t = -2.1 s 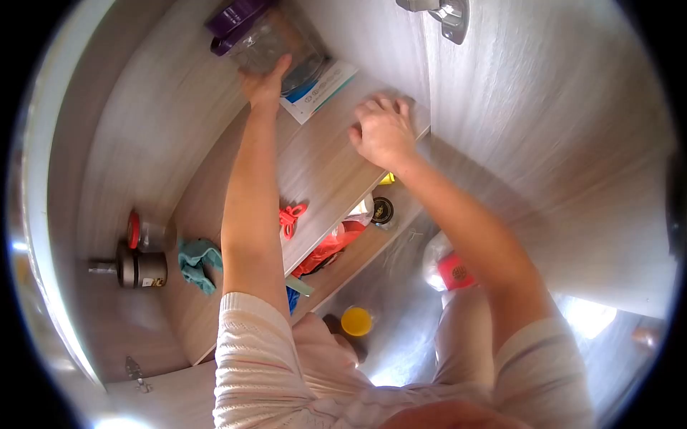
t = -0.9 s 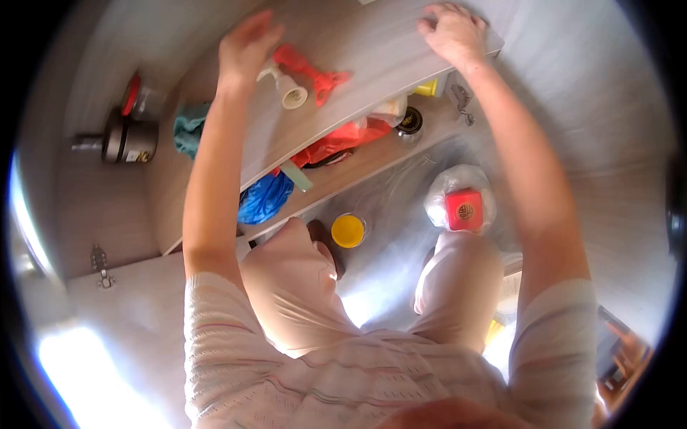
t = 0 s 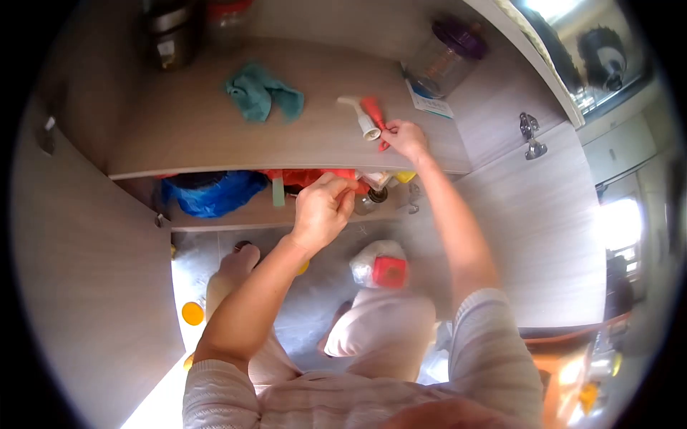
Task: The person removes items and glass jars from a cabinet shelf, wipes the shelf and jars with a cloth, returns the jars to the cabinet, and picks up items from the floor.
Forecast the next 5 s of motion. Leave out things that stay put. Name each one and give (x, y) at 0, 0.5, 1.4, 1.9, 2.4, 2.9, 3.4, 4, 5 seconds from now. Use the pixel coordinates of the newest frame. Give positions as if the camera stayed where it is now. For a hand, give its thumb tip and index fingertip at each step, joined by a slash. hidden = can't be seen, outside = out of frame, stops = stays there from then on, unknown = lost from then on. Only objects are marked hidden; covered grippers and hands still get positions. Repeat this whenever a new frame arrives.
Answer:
red plastic blade attachment: (378, 120) (380, 139) (351, 258) (365, 222) (387, 225) (421, 137) (487, 40) hidden (485, 30)
left hand: (347, 192)/(352, 185) (329, 165)/(315, 149) (342, 228)/(344, 218) (354, 209)/(353, 197) (386, 204)/(386, 212) (359, 143)/(369, 155) (343, 101)/(339, 87) (336, 104)/(328, 95) (336, 107)/(327, 94)
right hand: (381, 133)/(384, 129) (395, 157)/(392, 151) (376, 353)/(376, 352) (364, 347)/(363, 348) (434, 271)/(432, 263) (443, 138)/(437, 131) (494, 45)/(497, 49) (492, 29)/(493, 29) (488, 32)/(489, 36)

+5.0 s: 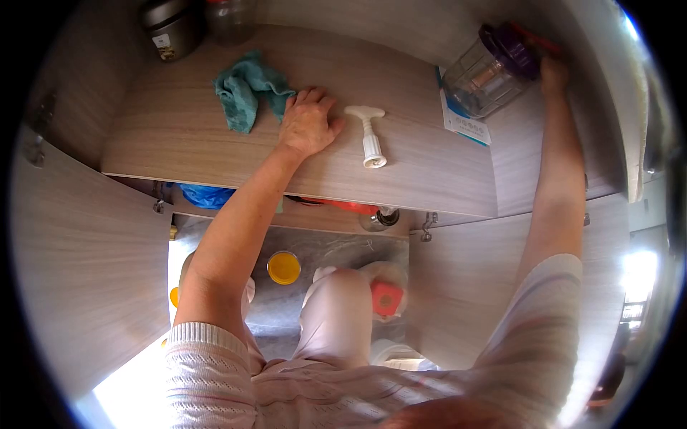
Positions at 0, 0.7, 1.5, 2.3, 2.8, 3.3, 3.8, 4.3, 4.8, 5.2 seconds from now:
red plastic blade attachment: (544, 45) (531, 40) (538, 41) hidden hidden hidden hidden hidden hidden hidden
white plastic paddle attachment: (369, 135) (369, 135) (380, 129) (538, 41) (521, 33) (525, 33) (522, 26) (505, 21) (418, 100) (458, 37)
left hand: (338, 119)/(331, 101) (338, 122)/(332, 101) (337, 120)/(330, 101) (337, 122)/(331, 102) (337, 122)/(331, 103) (337, 123)/(331, 102) (337, 122)/(331, 102) (337, 122)/(331, 103) (390, 116)/(384, 83) (439, 37)/(432, 35)
right hand: (548, 49)/(548, 54) (531, 36)/(524, 32) (385, 137)/(383, 113) (542, 54)/(543, 43) (532, 39)/(534, 32) (538, 46)/(547, 43) (535, 30)/(544, 28) (528, 20)/(543, 22) (446, 98)/(443, 96) (451, 97)/(445, 96)

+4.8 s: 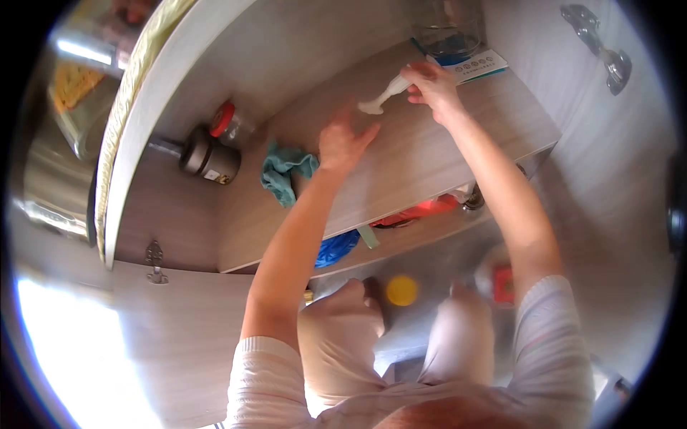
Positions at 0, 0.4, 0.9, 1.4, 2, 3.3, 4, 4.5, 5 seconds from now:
white plastic paddle attachment: (388, 92) (359, 17) hidden hidden hidden hidden hidden hidden hidden
teal cloth: (286, 172) (286, 172) hidden hidden hidden (305, 170) (461, 145) (436, 190) (413, 201)
left hand: (375, 124)/(353, 103) (346, 34)/(345, 36) outside outside outside (383, 304)/(388, 290) (349, 280)/(353, 266) (396, 311)/(396, 275) (374, 313)/(367, 262)
right hand: (403, 70)/(408, 67) (411, 63)/(419, 63) (401, 73)/(410, 68) (400, 74)/(409, 71) (400, 76)/(409, 73) (257, 190)/(264, 164) (434, 161)/(429, 145) (349, 203)/(340, 184) (375, 198)/(371, 186)

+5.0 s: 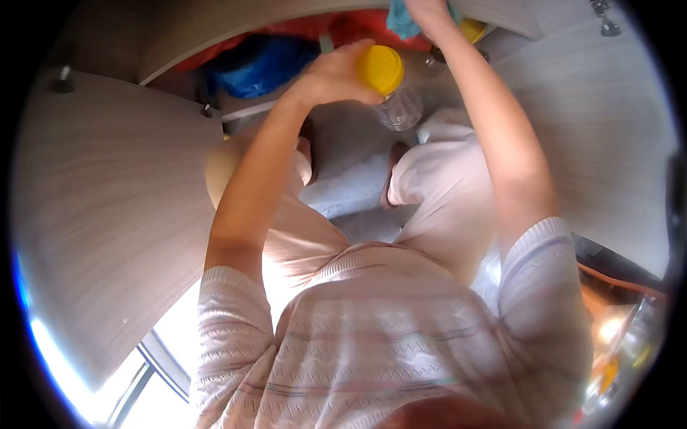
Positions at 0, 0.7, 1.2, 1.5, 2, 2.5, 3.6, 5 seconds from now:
teal cloth: (408, 18) (368, 21) (366, 22) (378, 54) (376, 63) (390, 88) (412, 53) (422, 63)
clear jar with yellow lid: (391, 89) (348, 71) (360, 53) (364, 65) (357, 42) (379, 60) (379, 36) (409, 42)
left hand: (374, 99)/(368, 43) (310, 19)/outside (321, 8)/outside (307, 6)/outside outside outside (385, 8)/outside (387, 1)/outside
right hand: outside outside outside (392, 34)/(383, 38) (374, 52)/(397, 21) (413, 92)/(397, 42) (398, 53)/(412, 42) (446, 42)/(427, 33)

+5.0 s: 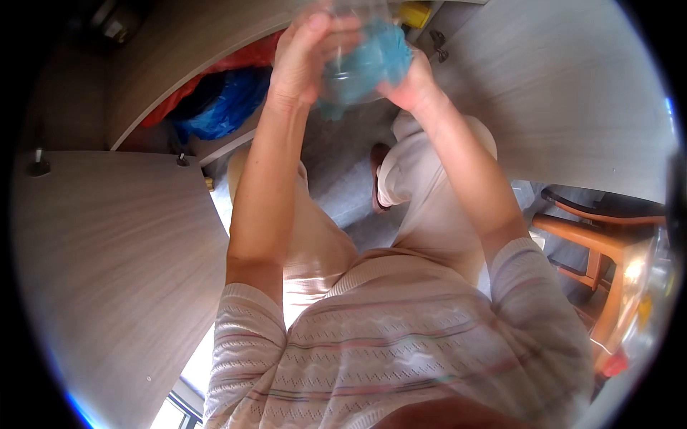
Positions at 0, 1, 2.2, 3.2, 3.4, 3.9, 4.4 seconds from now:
teal cloth: (370, 62) (446, 29) (382, 40) (432, 45) (435, 50) (434, 54) (431, 57)
clear jar with yellow lid: (352, 45) (370, 46) (387, 98) (382, 74) (382, 73) (375, 77) (379, 81)
left hand: (317, 13)/(332, 3) (380, 85)/(356, 9) (391, 125)/(365, 56) (392, 98)/(365, 38) (394, 98)/(361, 37) (389, 106)/(362, 34) (379, 113)/(366, 45)
right hand: (388, 35)/(367, 32) (461, 10)/outside (384, 38)/(395, 48) (436, 41)/(421, 16) (435, 44)/(418, 21) (429, 50)/(408, 23) (413, 38)/(404, 30)

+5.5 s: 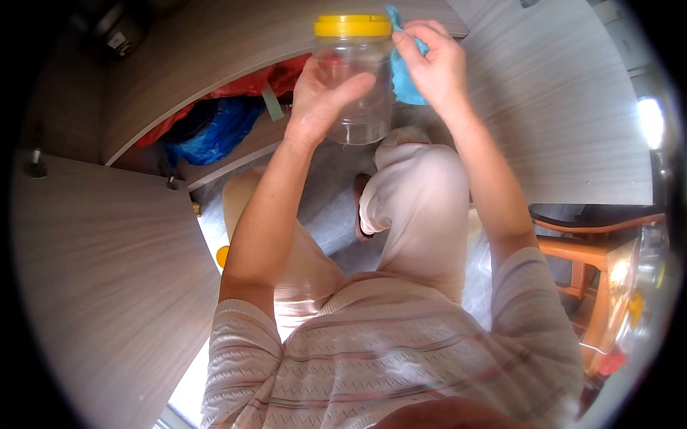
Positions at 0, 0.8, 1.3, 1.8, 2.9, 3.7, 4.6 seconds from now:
teal cloth: (406, 66) (403, 62) (401, 85) (397, 65) (375, 72) (368, 63) (354, 92)
clear jar with yellow lid: (354, 79) (364, 85) (375, 96) (360, 74) (315, 67) (331, 62) (335, 90)
left hand: (369, 76)/(343, 55) (364, 78)/(358, 64) (338, 89)/(384, 62) (338, 52)/(341, 52) (296, 43)/(315, 48) (301, 41)/(318, 52) (278, 71)/(340, 64)
right hand: (394, 35)/(402, 32) (404, 34)/(410, 33) (410, 47)/(399, 47) (409, 36)/(401, 35) (352, 81)/(357, 55) (348, 71)/(362, 54) (349, 100)/(332, 70)

